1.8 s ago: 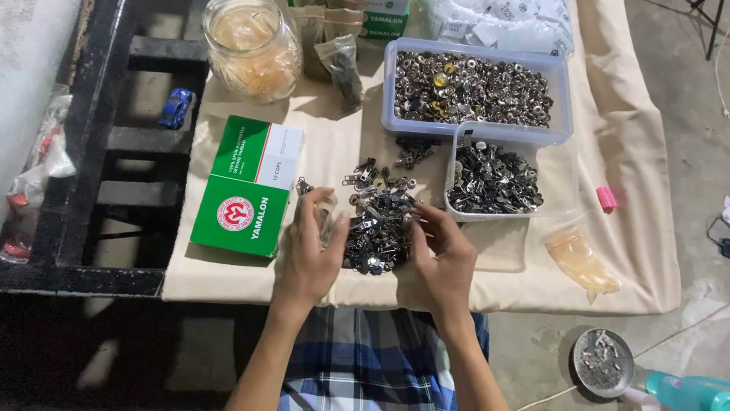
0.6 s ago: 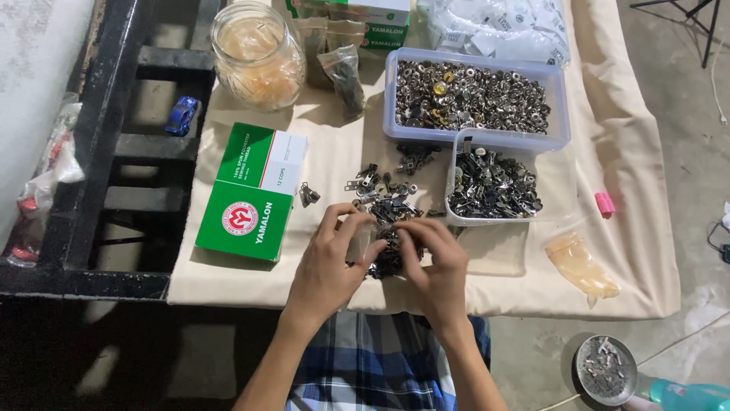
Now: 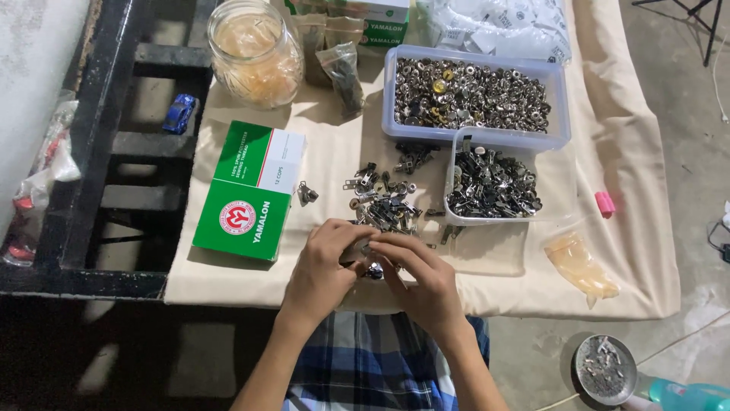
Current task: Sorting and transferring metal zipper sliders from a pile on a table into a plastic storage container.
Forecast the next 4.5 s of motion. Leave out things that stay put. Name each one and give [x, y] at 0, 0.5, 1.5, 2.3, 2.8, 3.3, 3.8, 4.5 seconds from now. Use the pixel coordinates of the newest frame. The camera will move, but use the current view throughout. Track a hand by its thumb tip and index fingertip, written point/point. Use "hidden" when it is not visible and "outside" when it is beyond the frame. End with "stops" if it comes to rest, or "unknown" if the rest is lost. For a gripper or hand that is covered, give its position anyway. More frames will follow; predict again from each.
small plastic bag filled with zipper sliders: [356, 250] [330, 236] [356, 240] [353, 243] [337, 241] [325, 228] [347, 241] [345, 239]
left hand: [366, 265]/[377, 235] [350, 224]/[349, 209] [365, 242]/[374, 203] [369, 254]/[366, 221] [324, 223]/[338, 216] [354, 231]/[327, 203] [358, 245]/[363, 227] [367, 240]/[367, 230]
right hand: [381, 255]/[366, 243] [419, 232]/[409, 215] [411, 239]/[408, 229] [390, 261]/[393, 235] [389, 244]/[390, 227] [397, 242]/[393, 225] [382, 241]/[382, 226] [396, 242]/[392, 222]

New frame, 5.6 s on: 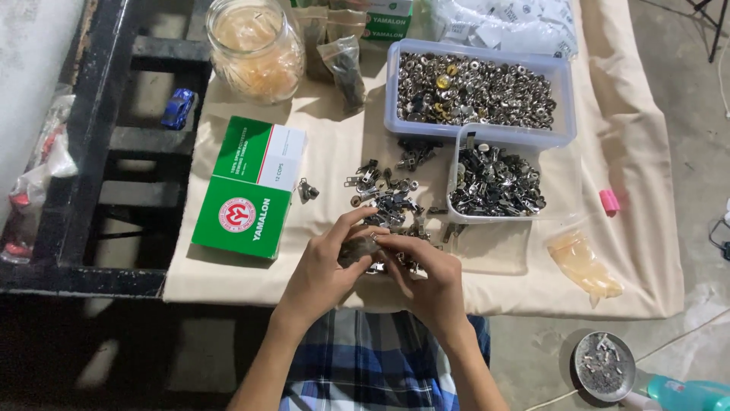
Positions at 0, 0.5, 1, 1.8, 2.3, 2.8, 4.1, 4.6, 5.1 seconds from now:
small plastic bag filled with zipper sliders: [357, 249] [359, 249] [357, 243] [302, 218] [355, 240] [354, 243] [344, 232] [347, 235] [360, 247]
left hand: [376, 261]/[382, 208] [375, 265]/[382, 208] [381, 251]/[376, 201] [322, 215]/[291, 193] [380, 249]/[369, 198] [376, 252]/[377, 208] [368, 233]/[359, 222] [373, 233]/[364, 221] [370, 263]/[374, 234]
right hand: [383, 249]/[376, 238] [385, 245]/[376, 247] [397, 238]/[388, 232] [346, 257]/[348, 254] [411, 225]/[403, 219] [378, 242]/[377, 233] [373, 242]/[378, 222] [398, 225]/[395, 220] [380, 240]/[374, 232]

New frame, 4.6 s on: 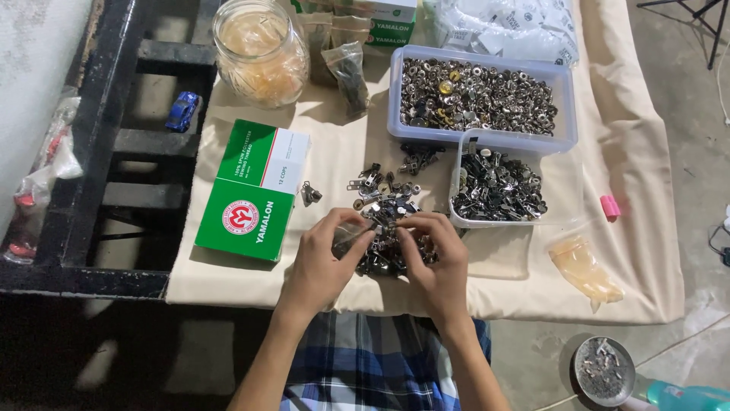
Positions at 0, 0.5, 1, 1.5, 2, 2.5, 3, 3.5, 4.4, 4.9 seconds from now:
small plastic bag filled with zipper sliders: [349, 237] [361, 250] [357, 248] [319, 232] [318, 235] [338, 242] [330, 246] [328, 251] [356, 253] [354, 259]
left hand: [374, 236]/[366, 224] [371, 265]/[375, 237] [374, 252]/[375, 232] [343, 228]/[338, 217] [348, 222]/[338, 218] [349, 218]/[347, 240] [348, 221]/[353, 227] [347, 228]/[360, 224] [375, 268]/[375, 242] [379, 264]/[370, 246]
right hand: [400, 229]/[397, 224] [381, 243]/[376, 235] [397, 239]/[396, 230] [405, 230]/[399, 224] [384, 240]/[389, 219] [359, 268]/[358, 252] [372, 241]/[373, 233] [367, 247]/[368, 228] [378, 253]/[367, 239] [360, 261]/[356, 246]

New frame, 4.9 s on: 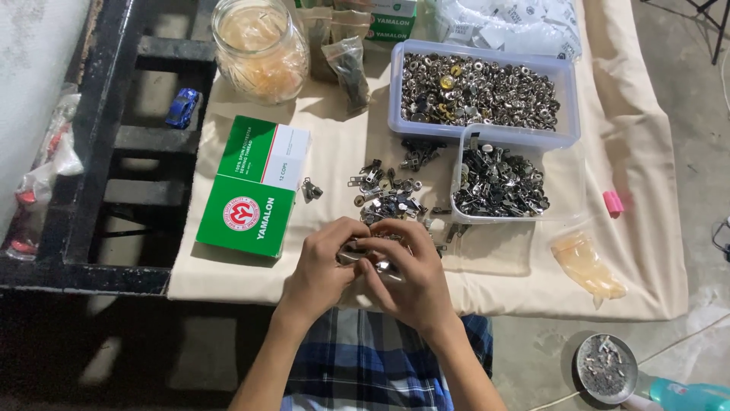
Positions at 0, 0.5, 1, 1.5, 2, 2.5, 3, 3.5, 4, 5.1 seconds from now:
small plastic bag filled with zipper sliders: [356, 253] [356, 246] [348, 119] [321, 78] stops
small yellowish translucent plastic bag: hidden hidden hidden hidden hidden hidden [215, 28] [346, 212] [359, 228] [363, 233]
left hand: [381, 260]/[373, 242] [381, 263]/[372, 225] [376, 237]/[319, 175] [387, 248]/[372, 205] [360, 244]/[342, 214] [366, 245]/[360, 215] [360, 236]/[349, 215] [355, 233]/[344, 189] [359, 243]/[334, 201] [328, 218]/[334, 218]
right hand: [363, 256]/[358, 241] [369, 234]/[367, 230] [345, 120]/[340, 111] [343, 99]/[345, 72] [272, 122]/[254, 103] [246, 63]/[263, 73] [240, 37]/[225, 16] [378, 227]/[373, 213] [381, 236]/[380, 228] [390, 237]/[393, 217]

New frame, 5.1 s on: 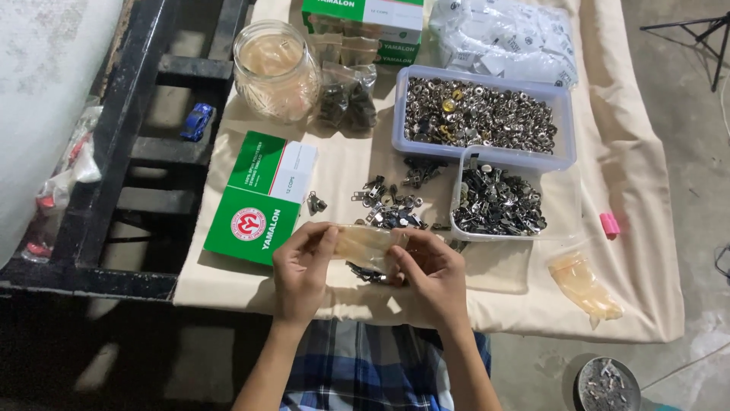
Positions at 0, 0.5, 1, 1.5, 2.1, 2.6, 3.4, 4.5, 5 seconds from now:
small yellowish translucent plastic bag: [367, 245] [361, 245] [367, 246] [364, 213] [373, 220] [348, 253] [336, 238] [355, 240] [353, 241]
left hand: [334, 230]/[340, 230] [311, 223]/[325, 224] [333, 230]/[340, 236] [340, 236]/[336, 228] [339, 248]/[334, 246] [322, 230]/[371, 232] [328, 240]/[346, 215] [376, 233]/[377, 225] [369, 232]/[370, 226]
right hand: [393, 250]/[396, 231] [396, 246]/[397, 227] [402, 243]/[402, 222] [388, 246]/[413, 233] [374, 263]/[373, 268] [361, 282]/[372, 285] [397, 248]/[396, 243] [381, 255]/[391, 231] [404, 243]/[396, 232]

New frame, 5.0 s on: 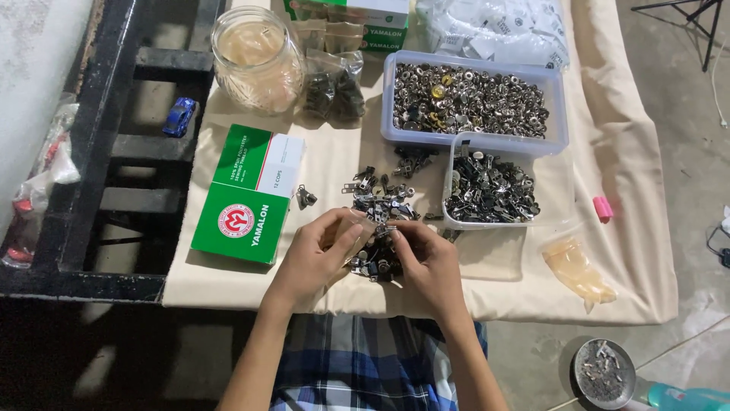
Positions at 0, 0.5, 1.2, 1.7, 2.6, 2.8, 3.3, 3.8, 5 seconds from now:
small yellowish translucent plastic bag: [344, 234] [345, 233] [339, 229] [342, 239] [351, 235] [346, 236] [358, 243] [341, 234] [350, 243]
left hand: [361, 225]/[362, 219] [365, 220]/[370, 206] [347, 216]/[350, 211] [371, 247]/[362, 217] [366, 234]/[372, 219] [371, 241]/[366, 207] [379, 262]/[379, 223] [365, 238]/[364, 211] [358, 256]/[375, 227]
right hand: [397, 235]/[388, 224] [400, 238]/[397, 219] [388, 244]/[383, 222] [397, 234]/[397, 228] [382, 240]/[382, 227] [403, 232]/[395, 219] [407, 234]/[398, 225] [403, 236]/[395, 226] [382, 245]/[384, 233]

